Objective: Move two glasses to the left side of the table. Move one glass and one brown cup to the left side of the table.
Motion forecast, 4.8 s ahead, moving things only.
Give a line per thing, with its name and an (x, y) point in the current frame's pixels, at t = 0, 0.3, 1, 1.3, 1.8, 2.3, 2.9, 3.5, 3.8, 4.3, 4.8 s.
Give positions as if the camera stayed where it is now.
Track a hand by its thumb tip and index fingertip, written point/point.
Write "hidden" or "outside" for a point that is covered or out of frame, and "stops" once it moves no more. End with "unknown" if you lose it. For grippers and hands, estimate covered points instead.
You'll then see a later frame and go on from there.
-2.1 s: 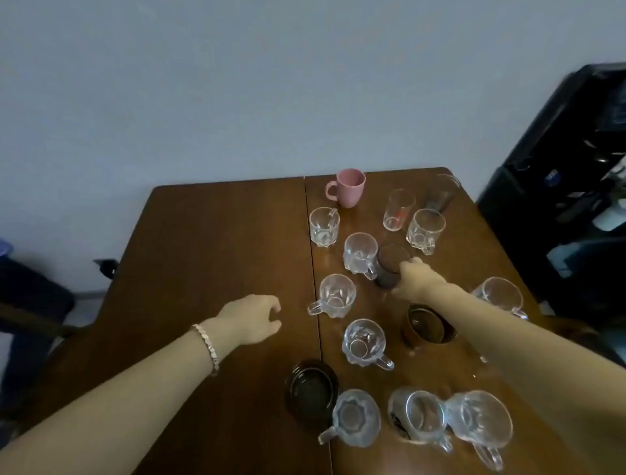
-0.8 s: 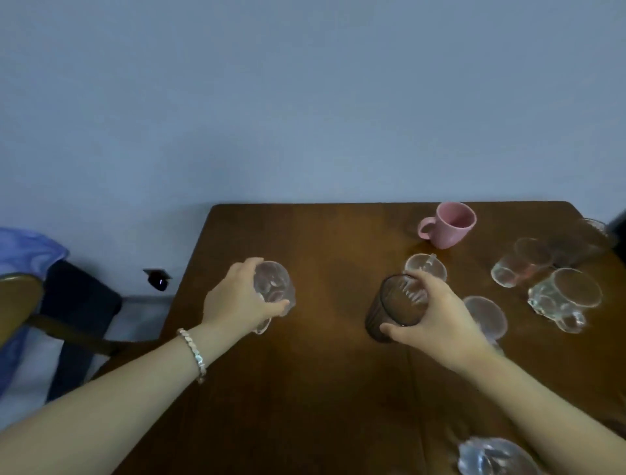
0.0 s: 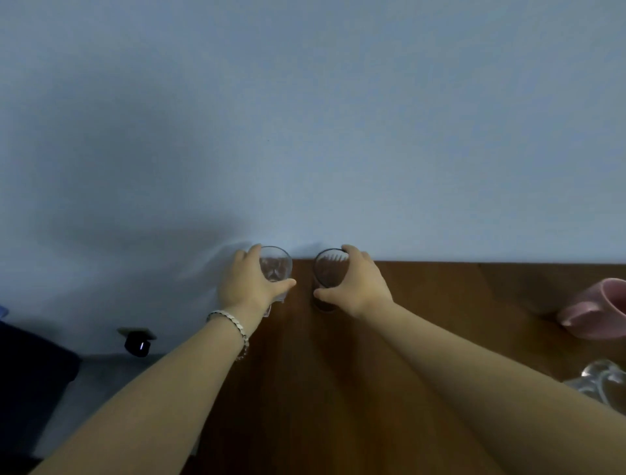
smoky ribbed tumbler: (330, 277) (320, 264) (316, 270) stops
clear faceted glass mug: (599, 387) (599, 387) (599, 387) (599, 387) (610, 393) (589, 426) (473, 345) (369, 268) (374, 268) (372, 273) (372, 273)
clear faceted glass mug: hidden hidden outside outside outside outside outside (440, 281) (425, 270) (429, 275) (429, 275)
left hand: (295, 279)/(261, 246) (296, 283)/(259, 245) outside/(551, 472) outside outside outside (536, 383)/(488, 314) (390, 272)/(367, 253) (392, 272)/(373, 247) (559, 444)/(531, 424) outside
right hand: (315, 290)/(342, 243) (306, 292)/(348, 241) outside outside outside outside outside (435, 293)/(455, 250) (417, 285)/(447, 241) outside outside

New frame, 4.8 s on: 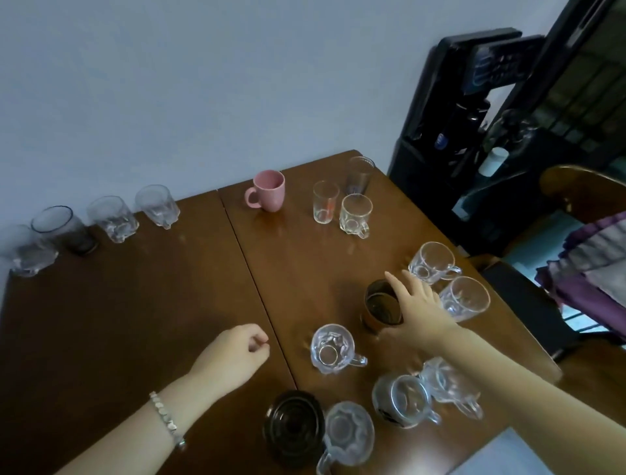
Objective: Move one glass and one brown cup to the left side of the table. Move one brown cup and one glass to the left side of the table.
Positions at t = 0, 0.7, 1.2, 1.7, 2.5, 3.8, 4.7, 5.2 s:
clear faceted glass mug: (333, 349) (335, 341) (99, 350) (26, 298) (25, 291) (18, 300) stops
brown cup with orange band: (382, 306) (398, 298) (254, 303) (112, 302) (57, 272) stops
dark brown glass cup: (294, 426) (294, 426) (294, 426) hidden hidden (250, 466) (115, 257) (125, 248)
clear faceted glass mug: (347, 433) (347, 433) (347, 433) hidden hidden (336, 433) (190, 279) (163, 241)
left hand: (270, 342)/(273, 332) (359, 344)/(326, 317) (112, 368)/(73, 328) (15, 316)/outside (22, 306)/outside outside/(234, 423) (130, 267)/(102, 232) (134, 257)/(114, 222)
right hand: (379, 332)/(384, 272) (402, 326)/(403, 254) (241, 344)/(233, 262) (81, 332)/(90, 262) (92, 314)/(109, 290) outside/(325, 393) (180, 301)/(189, 249) (159, 250)/(155, 219)

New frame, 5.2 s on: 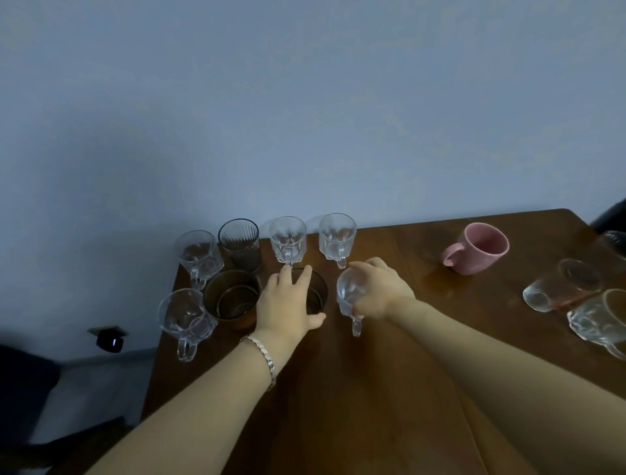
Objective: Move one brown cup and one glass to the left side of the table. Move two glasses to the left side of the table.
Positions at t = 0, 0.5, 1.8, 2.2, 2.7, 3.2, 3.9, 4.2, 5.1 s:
dark brown glass cup: (310, 292) (309, 291) (300, 301) stops
glass jar mug: outside outside outside outside outside outside (186, 402) (181, 398) (164, 402)
clear faceted glass mug: hidden hidden outside outside outside outside (261, 383) (245, 374) (225, 376)
left hand: (324, 310)/(307, 258) (324, 310)/(306, 259) outside outside outside outside (172, 427)/(163, 374) (165, 420)/(154, 369) outside
right hand: (354, 309)/(348, 263) (378, 351)/(384, 304) outside outside outside outside (219, 432)/(254, 354) (204, 424)/(253, 342) outside

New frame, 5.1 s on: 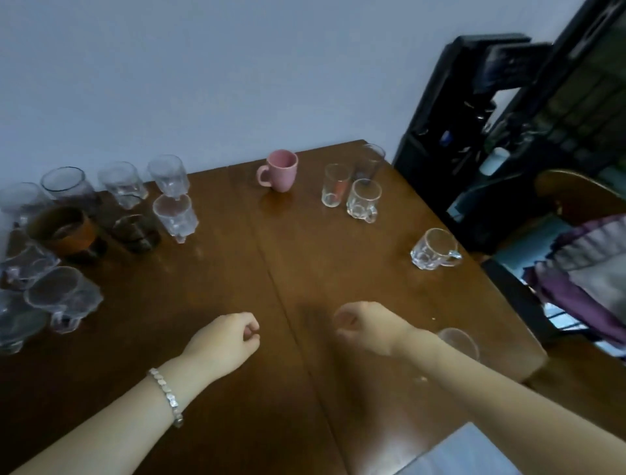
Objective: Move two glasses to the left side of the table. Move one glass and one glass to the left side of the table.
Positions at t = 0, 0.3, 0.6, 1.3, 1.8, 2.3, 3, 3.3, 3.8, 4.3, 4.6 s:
clear faceted glass mug: (434, 249) (434, 249) (434, 249) (438, 246) (410, 277) (161, 324) (135, 265) (136, 266) (129, 275) stops
clear faceted glass mug: (456, 348) (446, 353) (455, 345) (500, 271) (466, 286) (287, 296) (198, 265) (177, 258) stops
left hand: (260, 331)/(263, 321) (349, 338)/(346, 329) (375, 338)/(368, 332) (452, 260)/(442, 233) (426, 288)/(406, 254) (181, 337)/(155, 289) (146, 265)/(121, 238) (148, 269)/(123, 240) (193, 258)/(189, 242) (303, 224)/(296, 223) (329, 207)/(321, 207)
right hand: (336, 331)/(333, 317) (447, 376)/(428, 313) (460, 363)/(445, 314) (498, 278)/(502, 249) (462, 294)/(465, 262) (276, 315)/(280, 267) (184, 276)/(195, 236) (163, 271)/(173, 225) (278, 297)/(283, 283) (358, 204)/(369, 172) (363, 212)/(368, 183)

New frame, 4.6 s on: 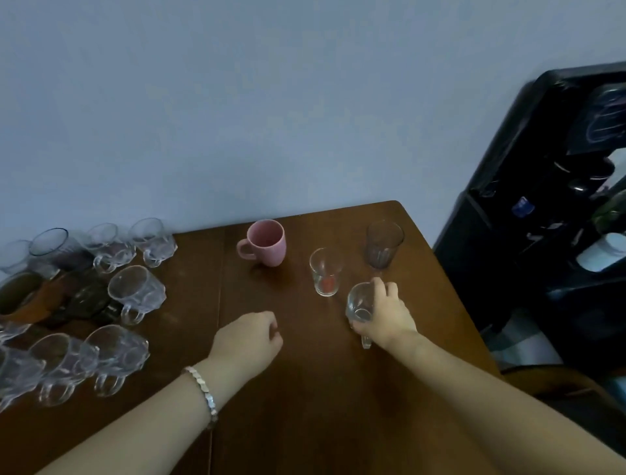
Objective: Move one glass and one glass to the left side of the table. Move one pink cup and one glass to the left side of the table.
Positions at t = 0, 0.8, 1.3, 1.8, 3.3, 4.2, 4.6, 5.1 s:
clear tumbler with red print: (326, 271) (312, 316) outside outside outside stops
clear faceted glass mug: (362, 307) (398, 354) (170, 457) outside outside stops
pink ceramic mug: (266, 243) (266, 243) (266, 243) (266, 243) (266, 243) (266, 243) (272, 239) (269, 289)
smoky ribbed tumbler: (382, 244) (382, 244) (382, 244) (382, 244) (382, 244) (376, 236) (376, 255) (364, 300)
left hand: (279, 327)/(278, 320) (326, 335)/(304, 299) outside/(11, 468) outside (123, 434)/(145, 404) (298, 298)/(299, 294) (281, 252)/(265, 209) (277, 309)/(263, 265)
right hand: (352, 322)/(371, 277) (382, 377)/(397, 316) outside/(156, 410) outside (252, 463)/(288, 424) (362, 242)/(378, 211) (369, 267)/(373, 225) (355, 319)/(358, 263)

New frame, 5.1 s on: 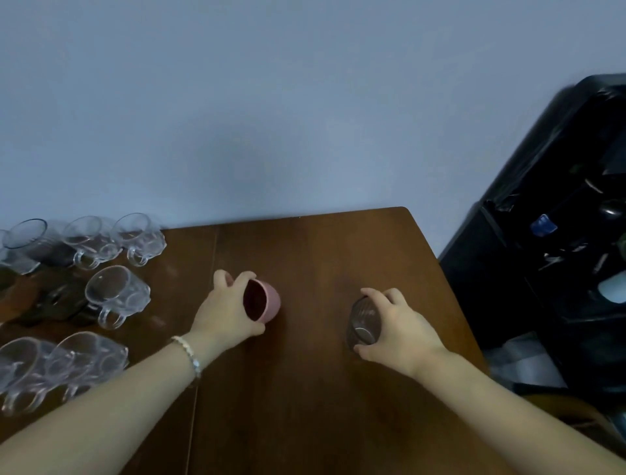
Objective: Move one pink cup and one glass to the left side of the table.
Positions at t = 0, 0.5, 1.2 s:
pink ceramic mug: (260, 301) outside (3, 437)
smoky ribbed tumbler: (364, 323) (204, 460) outside
left hand: (267, 327)/(255, 275) outside outside
right hand: (352, 346)/(360, 282) outside/(196, 401) outside/(44, 459)

